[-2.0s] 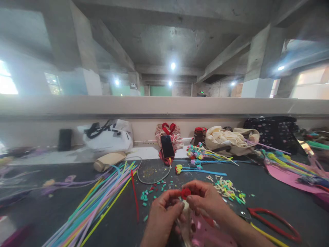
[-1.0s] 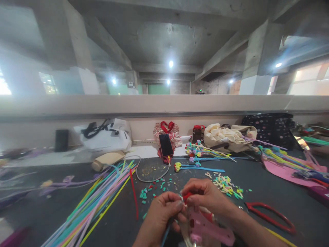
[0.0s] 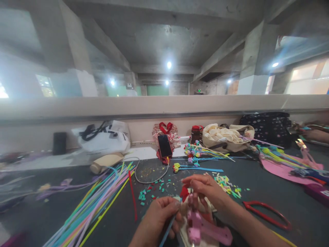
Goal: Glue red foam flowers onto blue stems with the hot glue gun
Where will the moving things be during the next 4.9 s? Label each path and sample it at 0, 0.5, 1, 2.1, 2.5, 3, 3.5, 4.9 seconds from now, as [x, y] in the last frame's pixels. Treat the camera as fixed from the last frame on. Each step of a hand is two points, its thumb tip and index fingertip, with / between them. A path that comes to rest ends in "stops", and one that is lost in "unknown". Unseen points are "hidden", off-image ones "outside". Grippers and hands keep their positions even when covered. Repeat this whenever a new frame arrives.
blue stem with red foam flower: [181, 200] [174, 194] [178, 194] [182, 195] [181, 195] [176, 192] [173, 192] [167, 191]
left hand: [182, 202]/[179, 211] [176, 196]/[173, 209] [179, 198]/[174, 217] [184, 201]/[179, 220] [182, 200]/[179, 219] [177, 196]/[174, 212] [175, 195]/[171, 191] [169, 197]/[166, 196]
right hand: [190, 183]/[182, 185] [187, 189]/[187, 187] [183, 200]/[179, 182] [183, 194]/[180, 191] [184, 196]/[180, 182] [188, 182]/[189, 188] [184, 191]/[188, 205] [185, 196]/[189, 205]

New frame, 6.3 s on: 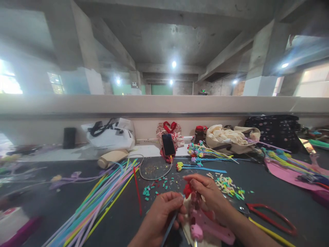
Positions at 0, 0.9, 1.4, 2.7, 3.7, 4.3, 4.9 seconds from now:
left hand: [185, 198]/[182, 204] [186, 198]/[184, 212] [185, 197]/[182, 205] [188, 202]/[186, 215] [184, 197]/[186, 206] [187, 198]/[187, 209] [186, 200]/[183, 210]
right hand: [190, 182]/[184, 183] [190, 184]/[183, 188] [192, 177]/[184, 181] [189, 197]/[184, 191] [188, 183]/[182, 185] [186, 189]/[182, 192] [187, 188]/[183, 189]

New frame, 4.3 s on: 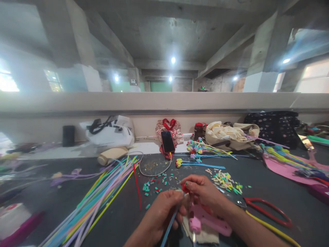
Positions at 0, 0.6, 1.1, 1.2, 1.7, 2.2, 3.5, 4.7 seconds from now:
blue stem with red foam flower: [183, 193] [183, 194] [184, 198] [183, 199] [140, 176] [137, 180] [145, 184] [173, 183]
left hand: [185, 193]/[185, 204] [185, 195]/[182, 205] [186, 200]/[186, 207] [187, 200]/[186, 207] [146, 171]/[144, 172] [140, 172]/[140, 173] [150, 176]/[149, 181] [175, 179]/[177, 180]
right hand: [184, 185]/[181, 187] [186, 184]/[182, 184] [186, 188]/[183, 188] [186, 187]/[183, 188] [180, 174]/[185, 181] [162, 178]/[159, 181] [169, 186]/[167, 183] [177, 174]/[178, 179]

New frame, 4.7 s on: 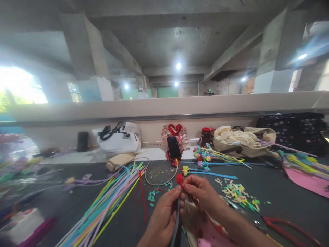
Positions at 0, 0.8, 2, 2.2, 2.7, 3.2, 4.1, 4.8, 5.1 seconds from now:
blue stem with red foam flower: [179, 195] [176, 198] [153, 198] [148, 197] [146, 197] [149, 196] [154, 197] [158, 199] [161, 199]
left hand: [181, 190]/[183, 192] [177, 190]/[179, 192] [155, 185]/[155, 187] [152, 184]/[152, 185] [151, 183]/[151, 187] [154, 184]/[154, 190] [158, 186]/[158, 191] [162, 189]/[162, 194] [165, 190]/[166, 193]
right hand: [183, 185]/[185, 191] [191, 179]/[192, 183] [183, 190]/[182, 192] [176, 187]/[171, 187] [170, 182]/[165, 182] [181, 180]/[177, 181] [193, 178]/[195, 182] [191, 182]/[192, 187] [190, 180]/[195, 190]

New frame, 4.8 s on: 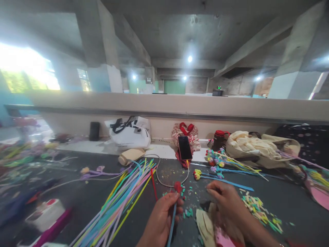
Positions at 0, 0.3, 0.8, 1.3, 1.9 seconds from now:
blue stem with red foam flower: [175, 204] [180, 205] [173, 201] [178, 204] [183, 211]
pink hot glue gun: [223, 237] [223, 237] hidden hidden outside
left hand: [180, 195]/[179, 199] [183, 197]/[183, 199] [176, 192]/[176, 195] [181, 197]/[182, 200] [188, 199]/[186, 201]
right hand: [208, 190]/[209, 195] [207, 188]/[213, 199] [206, 189]/[208, 202] [203, 195]/[204, 204] outside

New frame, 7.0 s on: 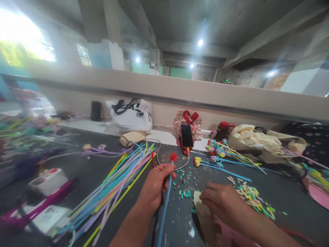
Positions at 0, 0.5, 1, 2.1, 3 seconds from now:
blue stem with red foam flower: [170, 181] [163, 178] [167, 180] [176, 180] [177, 181]
left hand: [175, 165]/[173, 174] [167, 161]/[166, 169] [172, 163]/[170, 172] [179, 168]/[177, 175] [179, 168]/[180, 180]
right hand: [207, 198]/[207, 207] [175, 181]/[176, 184] [182, 177]/[181, 180] [179, 170]/[182, 175] [182, 165]/[181, 169]

